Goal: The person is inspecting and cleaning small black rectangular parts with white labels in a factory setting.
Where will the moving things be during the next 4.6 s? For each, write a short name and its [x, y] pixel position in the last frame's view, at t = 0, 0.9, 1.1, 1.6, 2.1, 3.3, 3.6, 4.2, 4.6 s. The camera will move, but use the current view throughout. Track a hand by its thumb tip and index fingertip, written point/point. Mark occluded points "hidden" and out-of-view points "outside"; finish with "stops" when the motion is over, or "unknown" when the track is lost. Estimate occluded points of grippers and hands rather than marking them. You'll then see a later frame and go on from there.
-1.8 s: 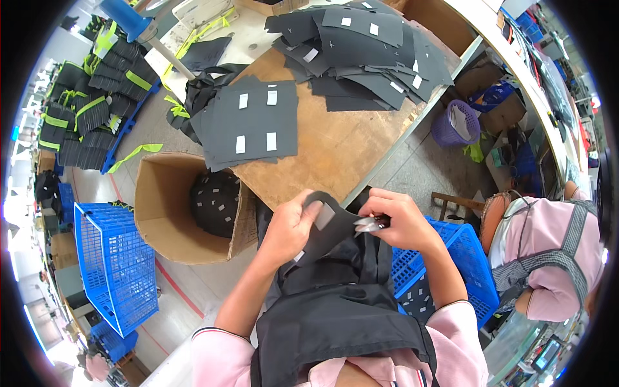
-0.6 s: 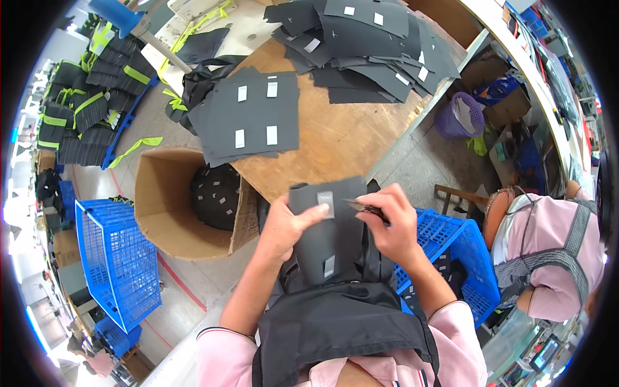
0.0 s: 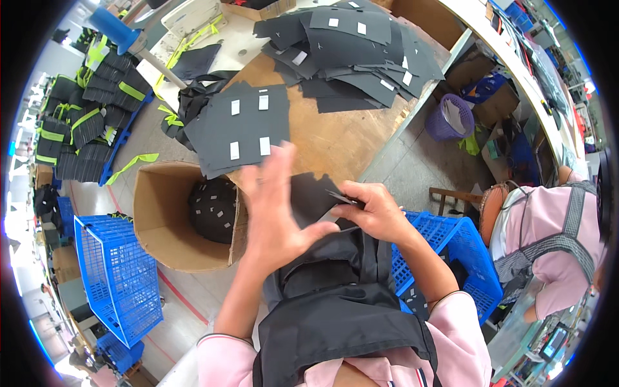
thread snips with orange cord: [348, 200] [343, 213] [338, 213] [335, 215] [359, 196] [357, 211] [345, 243] [357, 53] [355, 41]
black panel with white labels: [311, 198] [309, 233] [310, 235] [309, 237] [322, 232] [300, 213] [302, 205] [250, 129] [251, 126]
black panel with white labels: [350, 19] [350, 19] [350, 19] [350, 19] [350, 19] [350, 19] [350, 19] [350, 19] [351, 6]
left hand: [328, 221]/[285, 162] [320, 219]/[317, 204] [325, 221]/[320, 203] [322, 222]/[317, 205] [306, 204]/[310, 195] [275, 181]/[285, 183] [274, 174]/[285, 175] [245, 137]/[213, 121] [248, 132]/[216, 116]
right hand: [339, 212]/[335, 195] [340, 218]/[338, 205] [336, 218]/[335, 203] [336, 217]/[339, 205] [341, 216]/[332, 206] [354, 221]/[356, 210] [340, 247]/[340, 235] [353, 57]/[359, 46] [359, 44]/[362, 40]

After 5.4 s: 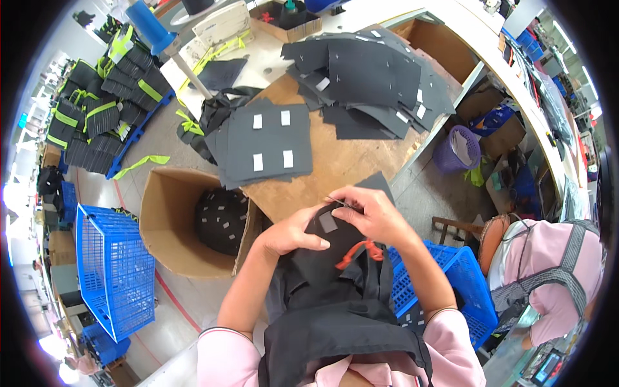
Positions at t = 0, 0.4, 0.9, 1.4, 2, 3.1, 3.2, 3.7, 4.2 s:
thread snips with orange cord: [346, 204] [355, 208] [347, 229] [351, 231] [364, 218] [366, 231] [368, 237] [361, 227] [353, 233]
black panel with white labels: [337, 232] [329, 236] [318, 250] [315, 253] [327, 253] [319, 250] [302, 224] [332, 231] [322, 246]
left hand: [329, 247]/[341, 199] [325, 224]/[324, 211] [317, 217]/[318, 214] [318, 220]/[320, 219] [333, 233]/[332, 225] [321, 231]/[320, 220] [297, 208]/[296, 199] [341, 248]/[310, 178] [338, 240]/[332, 226]
right hand: [339, 210]/[337, 194] [341, 208]/[351, 206] [345, 234]/[347, 220] [347, 235]/[350, 222] [349, 226]/[359, 209] [357, 232]/[362, 215] [358, 247]/[367, 220] [346, 240]/[348, 229] [349, 240]/[353, 224]

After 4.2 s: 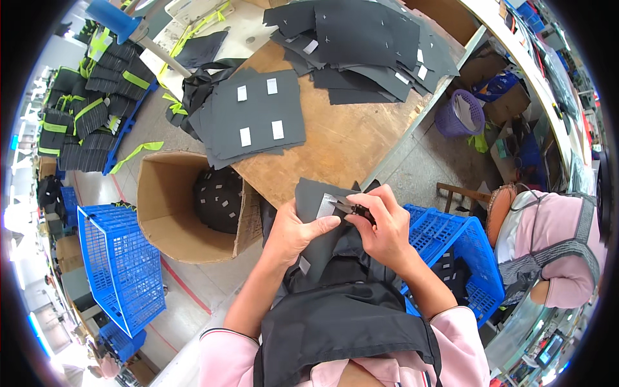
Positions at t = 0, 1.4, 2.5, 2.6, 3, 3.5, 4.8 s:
thread snips with orange cord: [355, 209] [352, 210] [387, 72] [398, 90] [435, 188] [415, 202] [349, 213]
black panel with white labels: [319, 228] [329, 234] [278, 125] [267, 126] stops
black panel with white labels: [354, 32] [354, 32] [367, 31] [373, 42] [390, 238] [367, 190] [306, 233]
left hand: [338, 218]/[331, 202] [329, 211]/[328, 200] [301, 132]/[278, 100] [319, 132]/[287, 91] [333, 168]/[342, 152] [324, 175]/[339, 167] [319, 198]/[311, 187]
right hand: [350, 217]/[354, 199] [357, 218]/[357, 205] [389, 75]/[388, 70] [393, 93]/[395, 88] [423, 194]/[422, 190] [406, 214]/[399, 205] [349, 221]/[349, 201]

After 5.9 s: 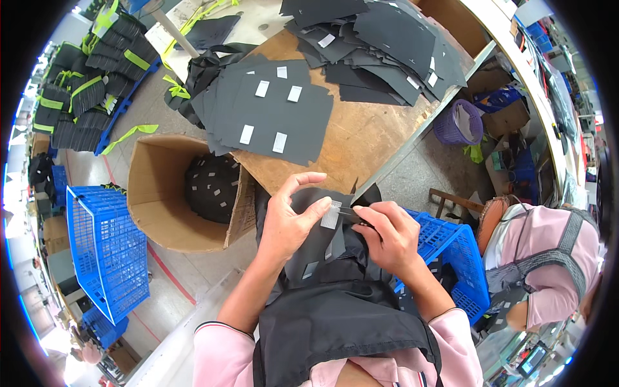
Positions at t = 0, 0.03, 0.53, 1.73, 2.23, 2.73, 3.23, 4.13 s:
thread snips with orange cord: [356, 217] [353, 215] [376, 218] [353, 216] [370, 219] [387, 188] [371, 216] [361, 219]
black panel with white labels: [317, 235] [318, 235] [334, 241] [330, 241] [326, 204] [338, 209] [334, 233] [333, 237]
left hand: [328, 203]/[323, 181] [329, 203]/[324, 181] [322, 194]/[330, 189] [333, 220]/[330, 210] [314, 193]/[308, 181] [352, 235]/[321, 154] [349, 223]/[344, 204] [349, 224]/[342, 204]
right hand: [358, 223]/[360, 207] [355, 223]/[357, 207] [369, 234]/[372, 219] [356, 225]/[356, 211] [358, 226]/[352, 224] [363, 203]/[367, 192] [365, 220]/[375, 202] [361, 225]/[367, 209]

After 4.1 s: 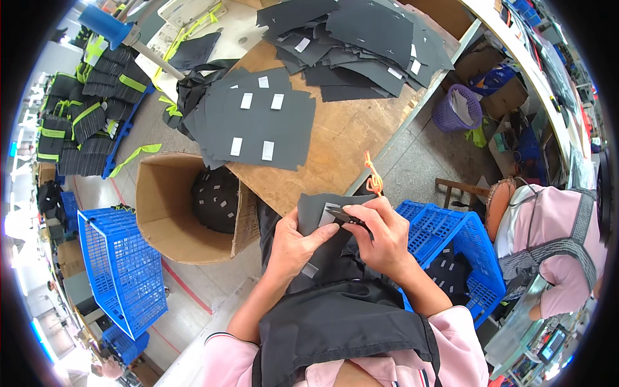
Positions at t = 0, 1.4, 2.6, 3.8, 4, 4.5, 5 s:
thread snips with orange cord: [348, 218] [430, 208] [342, 218] [390, 56] [401, 107] [365, 177] [346, 201]
black panel with white labels: [322, 238] [328, 230] [326, 240] [263, 124] [257, 129] stops
black panel with white labels: [370, 30] [370, 30] [370, 30] [367, 23] [345, 65] [314, 222] [304, 230]
left hand: [336, 224]/[329, 205] [318, 222]/[321, 214] [314, 213]/[314, 206] [281, 139]/[255, 115] [318, 161]/[273, 123] [317, 197]/[318, 188] [317, 203]/[319, 196]
right hand: [350, 224]/[352, 208] [409, 204]/[415, 176] [346, 223]/[346, 210] [394, 61]/[391, 52] [409, 109]/[396, 95] [348, 188]/[348, 177] [345, 209]/[345, 190]

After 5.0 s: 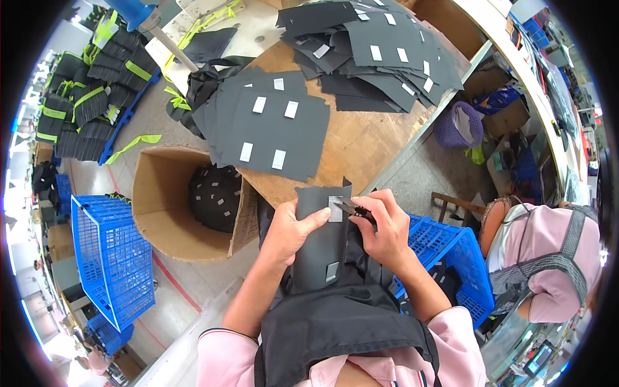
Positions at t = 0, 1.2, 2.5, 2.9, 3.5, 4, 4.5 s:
thread snips with orange cord: [356, 210] [366, 215] [360, 218] [358, 216] [392, 211] [391, 210] [384, 218]
black panel with white labels: [321, 237] [327, 239] [340, 238] [338, 238] [339, 195] [333, 234] [336, 235]
left hand: [329, 210]/[330, 203] [329, 218]/[331, 212] [334, 218]/[319, 207] [334, 220]/[319, 207] [293, 193]/[284, 174] [341, 220]/[336, 205] [339, 220]/[335, 206]
right hand: [354, 218]/[357, 199] [361, 218]/[365, 202] [366, 225]/[367, 209] [365, 225]/[365, 211] [373, 213]/[374, 218] [372, 212]/[383, 193] [368, 219]/[382, 195]

